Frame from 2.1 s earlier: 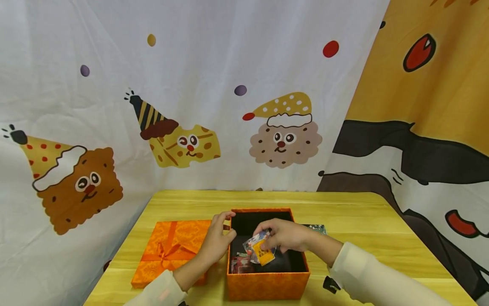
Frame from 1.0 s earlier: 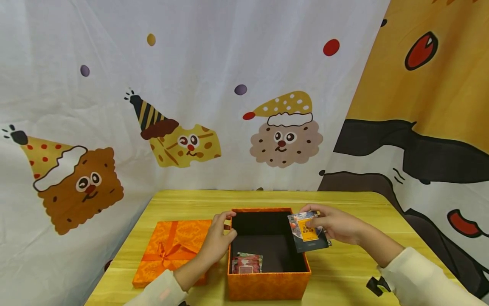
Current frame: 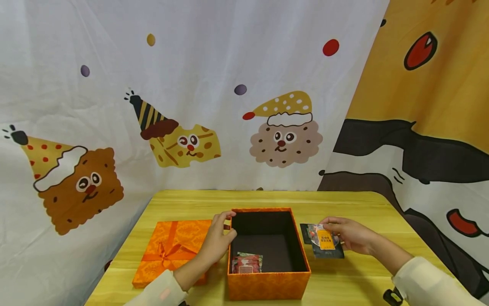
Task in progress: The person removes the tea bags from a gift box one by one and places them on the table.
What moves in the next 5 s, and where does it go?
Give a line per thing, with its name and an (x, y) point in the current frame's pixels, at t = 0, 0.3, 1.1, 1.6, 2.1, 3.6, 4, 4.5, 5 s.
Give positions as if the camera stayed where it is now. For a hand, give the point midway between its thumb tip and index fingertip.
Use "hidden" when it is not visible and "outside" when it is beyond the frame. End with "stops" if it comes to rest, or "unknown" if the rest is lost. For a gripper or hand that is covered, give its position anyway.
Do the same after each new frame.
black tea bag with yellow label: (325, 241) (325, 252) (323, 266) (324, 265) (321, 260) stops
right hand: (323, 226) (323, 238) (323, 252) (324, 249) (321, 246) (302, 225) (294, 223) (279, 224) (264, 231)

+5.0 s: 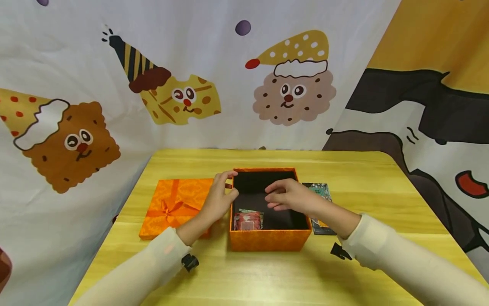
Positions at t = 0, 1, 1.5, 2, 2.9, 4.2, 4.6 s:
black tea bag with pink label: (248, 224) (248, 224) (248, 224) (248, 224) (247, 221) (250, 213) (260, 208)
right hand: (268, 196) (253, 204) (252, 208) (254, 212) (254, 215) (245, 212) (254, 199)

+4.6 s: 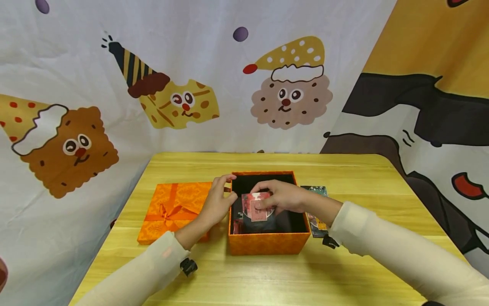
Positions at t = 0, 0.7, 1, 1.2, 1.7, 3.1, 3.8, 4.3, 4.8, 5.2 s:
black tea bag with pink label: (259, 211) (304, 201) (323, 202) (332, 206) (342, 223) (335, 258) (333, 262) stops
right hand: (253, 202) (301, 191) (321, 193) (329, 195) (337, 210) (333, 245) (332, 247) (330, 234) (319, 216) (311, 208)

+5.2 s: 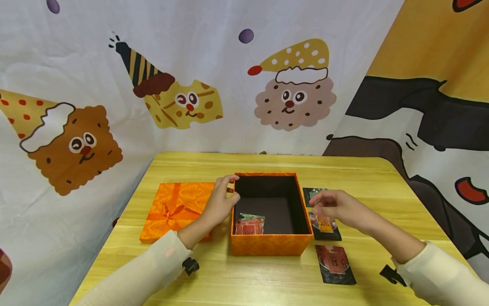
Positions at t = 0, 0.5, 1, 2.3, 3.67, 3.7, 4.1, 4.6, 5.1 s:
black tea bag with red label: (248, 228) (248, 228) (248, 228) (248, 228) (246, 224) (246, 224) (252, 217) (266, 201) (286, 193)
right hand: (314, 209) (296, 203) (272, 204) (252, 217) (248, 228) (249, 228) (252, 214) (266, 193) (285, 183)

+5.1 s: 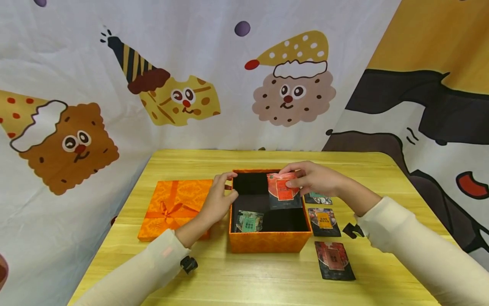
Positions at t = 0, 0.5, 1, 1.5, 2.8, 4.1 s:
black tea bag with red label: (284, 190) (315, 181) (335, 182) (345, 186) (351, 196) (352, 196)
right hand: (283, 181) (314, 168) (334, 169) (345, 174) (355, 185) (339, 177)

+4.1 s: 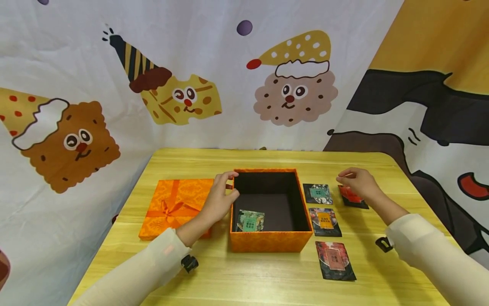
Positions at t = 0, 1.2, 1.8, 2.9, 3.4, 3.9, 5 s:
right hand: (340, 177) (283, 184) (259, 196) (250, 208) (250, 212) (253, 222) (250, 222)

